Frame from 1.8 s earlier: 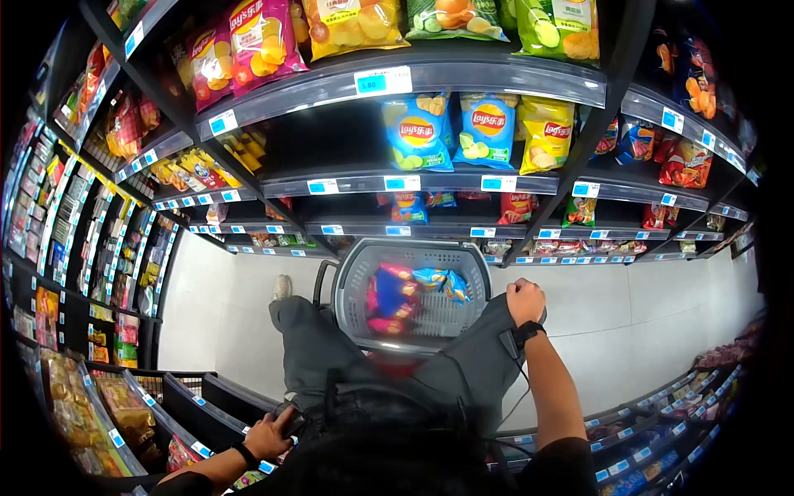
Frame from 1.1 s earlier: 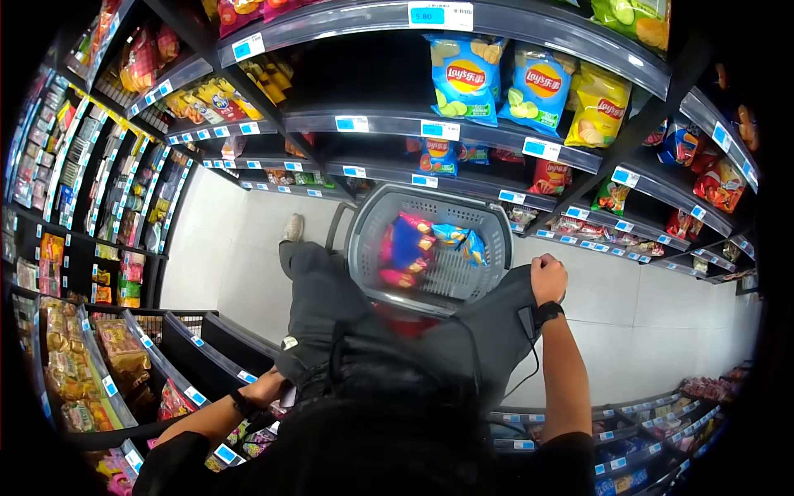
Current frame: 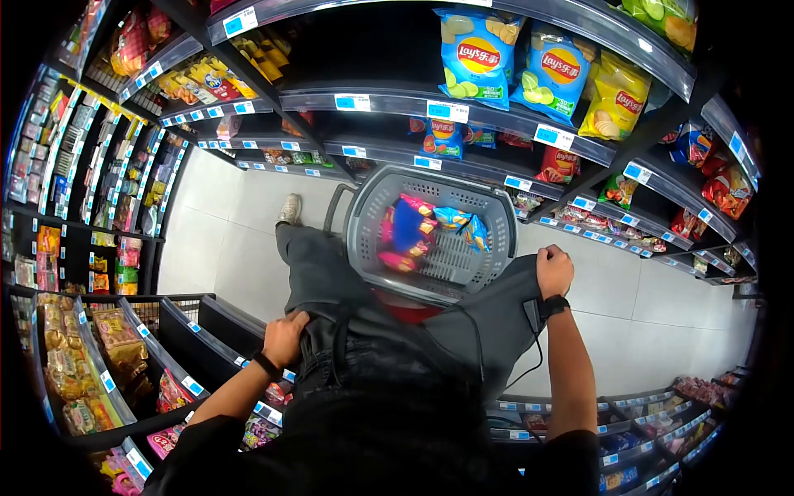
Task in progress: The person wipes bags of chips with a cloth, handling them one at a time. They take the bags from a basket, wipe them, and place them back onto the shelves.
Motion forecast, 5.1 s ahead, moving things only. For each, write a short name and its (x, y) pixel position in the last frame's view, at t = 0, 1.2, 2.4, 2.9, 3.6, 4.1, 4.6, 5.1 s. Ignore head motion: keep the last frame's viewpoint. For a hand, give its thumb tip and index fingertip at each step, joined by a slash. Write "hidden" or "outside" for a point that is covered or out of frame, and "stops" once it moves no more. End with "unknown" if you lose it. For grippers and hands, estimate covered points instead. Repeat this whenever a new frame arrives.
blue cloth: (407, 227) (407, 226) (419, 193) (387, 188) (343, 167) (343, 153) (352, 158) (398, 192)
blue Lay's chip bag: (452, 218) (452, 218) hidden hidden (446, 217) (440, 227) (430, 200) (397, 221)
left hand: (305, 333)/(305, 322) (404, 217)/(391, 209) (380, 180)/(401, 173) (374, 159)/(396, 159) (343, 148)/(348, 133) (341, 129)/(343, 113) (352, 139)/(354, 120) (380, 181)/(396, 178)
right hand: (547, 250)/(547, 254) (550, 247)/(551, 251) (414, 163)/(413, 162) (394, 144)/(406, 152) (444, 212)/(444, 208) (443, 221)/(445, 218) (432, 186)/(434, 180) (385, 134)/(390, 120)

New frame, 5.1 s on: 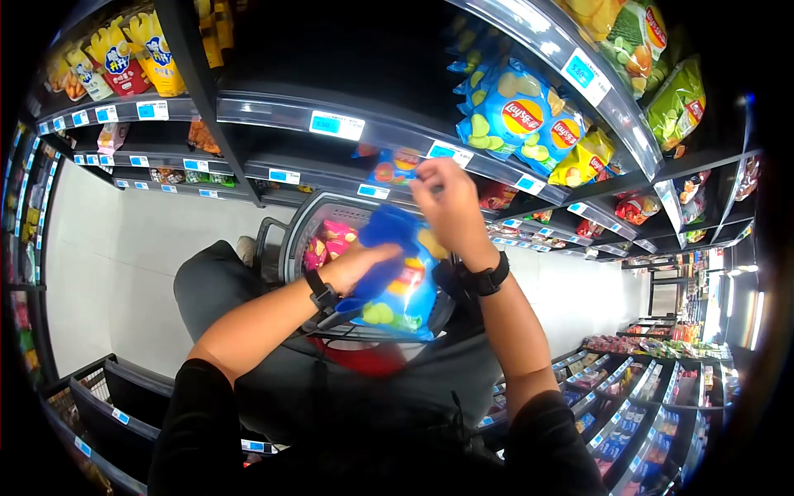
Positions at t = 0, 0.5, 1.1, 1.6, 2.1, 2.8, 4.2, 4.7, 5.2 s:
blue cloth: (382, 242) (354, 204) (362, 226) (358, 240) (324, 190) (347, 202) (343, 199) (341, 220) (362, 244)
blue Lay's chip bag: (403, 283) (391, 248) (395, 231) (423, 176) (390, 218) (405, 231) (376, 244) (375, 246) (412, 183)
left hand: (399, 245)/(407, 237) (357, 195)/(369, 192) (371, 205)/(383, 201) (370, 219)/(387, 209) (344, 187)/(359, 185) (357, 205)/(364, 196) (350, 201)/(361, 188) (345, 203)/(360, 203) (378, 239)/(379, 214)
right hand: (415, 189)/(423, 172) (378, 250)/(387, 219) (390, 222)/(398, 199) (440, 166)/(448, 155) (462, 204)/(433, 182) (407, 228)/(412, 210) (361, 240)/(370, 217) (367, 227)/(373, 214) (432, 154)/(429, 150)

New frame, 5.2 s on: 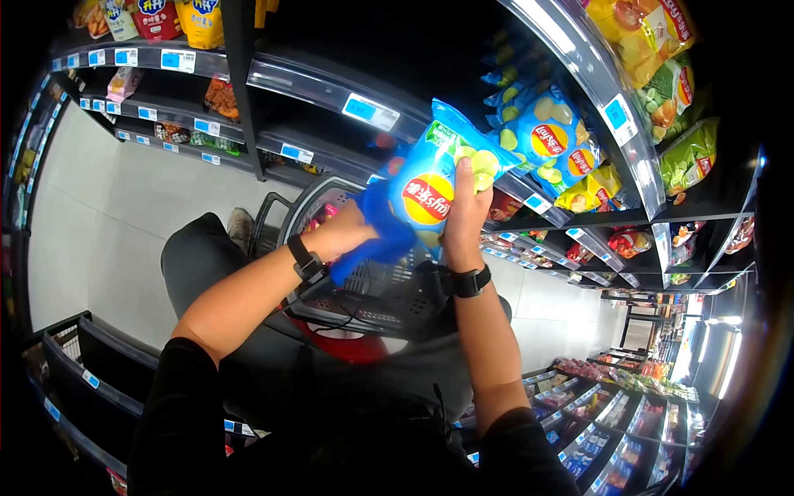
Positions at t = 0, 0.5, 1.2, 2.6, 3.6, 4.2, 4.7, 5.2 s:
blue cloth: (378, 236) (361, 238) (341, 201) (303, 149) (316, 150) (323, 163) (313, 146) (315, 146)
blue Lay's chip bag: (440, 184) (429, 193) (407, 216) hidden hidden (471, 4) stops
left hand: (397, 233)/(399, 208) (382, 200)/(397, 191) (378, 207)/(380, 189) (292, 123)/(321, 128) (299, 117)/(332, 124) (296, 129)/(340, 132) (286, 115)/(333, 118) (286, 120)/(329, 121)
right hand: (468, 160)/(462, 155) (459, 195)/(467, 179) (408, 256)/(405, 179) outside outside (424, 27)/(434, 32) outside outside

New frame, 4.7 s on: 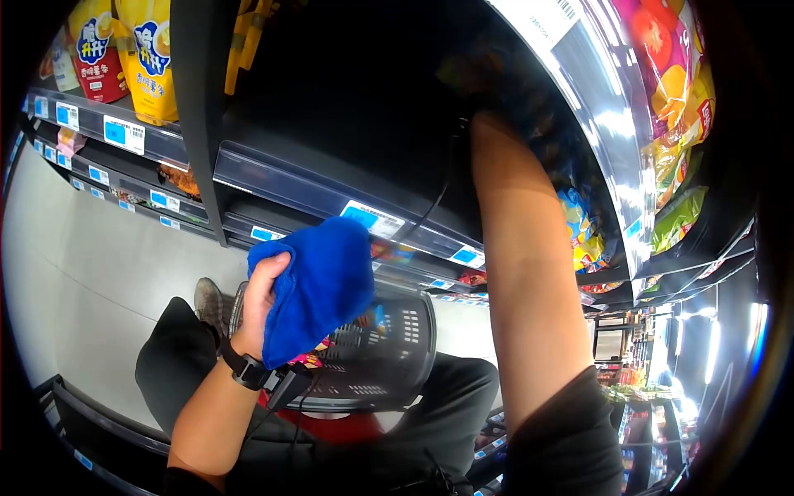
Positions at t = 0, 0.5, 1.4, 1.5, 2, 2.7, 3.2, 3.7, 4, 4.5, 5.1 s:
blue cloth: (316, 285) (319, 285) (355, 321) (367, 326) (404, 331) (383, 331) (362, 325) (347, 297) (355, 291) (350, 301) (361, 334)
blue Lay's chip bag: (474, 68) (478, 71) (509, 108) (509, 108) hidden hidden hidden hidden hidden hidden hidden
blue Lay's chip bag: (377, 319) (377, 319) (377, 319) (377, 319) (377, 319) (377, 319) (377, 319) (377, 319) (375, 314) (430, 343) (427, 369)
left hand: (278, 246)/(333, 240) (279, 255)/(329, 244) (305, 266)/(377, 274) (324, 274)/(395, 287) (352, 273)/(411, 294) (420, 334)/(430, 308) (386, 325)/(389, 316) (380, 299)/(386, 276) (382, 291)/(385, 267) (380, 301)/(386, 271) (386, 327)/(386, 313)
right hand: (462, 38)/(470, 44) (477, 48)/(480, 51) (418, 336)/(422, 345) (418, 331)/(419, 328) (442, 328)/(437, 310) (423, 317)/(415, 302) (404, 316)/(398, 315) (378, 332)/(379, 330) (376, 327)/(376, 326) (441, 341)/(440, 337) (436, 352)/(464, 303)

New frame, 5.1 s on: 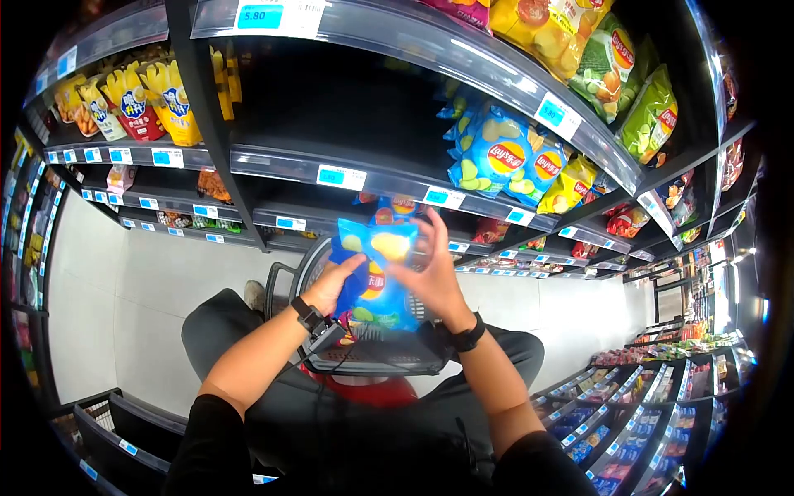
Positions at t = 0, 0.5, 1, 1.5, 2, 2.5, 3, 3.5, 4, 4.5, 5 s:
blue cloth: (347, 267) (343, 249) (342, 260) (348, 269) (366, 272) (364, 286) (348, 258) (358, 258) (361, 254) (362, 263) (369, 266)
blue Lay's chip bag: (382, 273) (378, 281) (375, 273) (394, 240) (440, 236) (405, 227) (411, 272) (408, 287) (409, 259) (405, 269) (404, 273)
left hand: (363, 256)/(369, 250) (350, 247)/(360, 240) (353, 244)/(364, 243) (378, 280)/(379, 244) (357, 250)/(383, 246) (352, 245)/(385, 247) (378, 263)/(382, 247) (384, 274)/(389, 244) (369, 241)/(389, 240) (369, 280)/(377, 262) (379, 256)/(383, 240)
right hand: (391, 259)/(413, 219) (369, 306)/(382, 265) (372, 299)/(386, 258) (386, 253)/(401, 221) (436, 245)/(457, 230) (380, 241)/(401, 223) (476, 263)/(439, 239) (404, 309)/(398, 264) (399, 283)/(415, 244) (398, 276)/(397, 259) (393, 275)/(402, 254)

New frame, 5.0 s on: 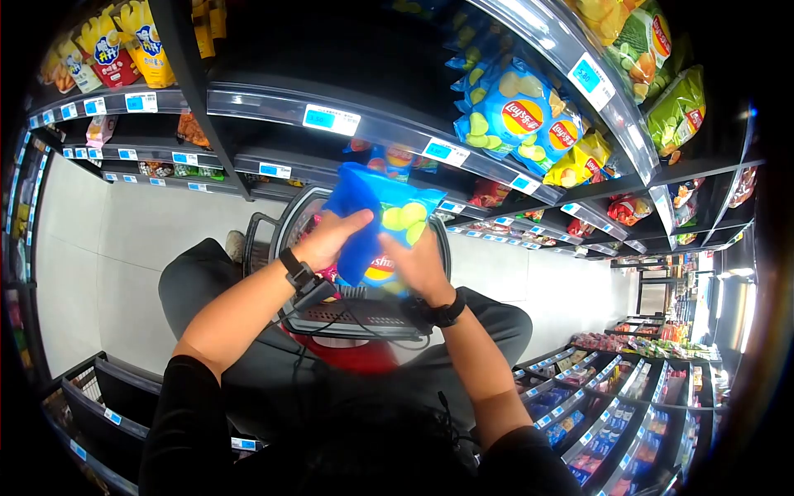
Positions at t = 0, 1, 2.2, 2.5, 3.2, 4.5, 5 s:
blue cloth: (356, 223) (349, 212) (336, 210) (318, 202) (308, 198) (319, 204) (321, 204)
blue Lay's chip bag: (395, 233) (431, 183) (380, 224) (384, 188) (404, 18) (424, 16) (424, 16)
left hand: (368, 212)/(374, 194) (360, 207)/(365, 197) (357, 202)/(373, 207) (307, 164)/(350, 172) (294, 172)/(326, 177) (307, 177)/(331, 182) (310, 178)/(334, 184)
right hand: (382, 236)/(394, 211) (461, 179)/(460, 166) (409, 264)/(393, 188) (392, 219)/(406, 133) outside (489, 105)/(563, 121) (493, 101)/(570, 112)

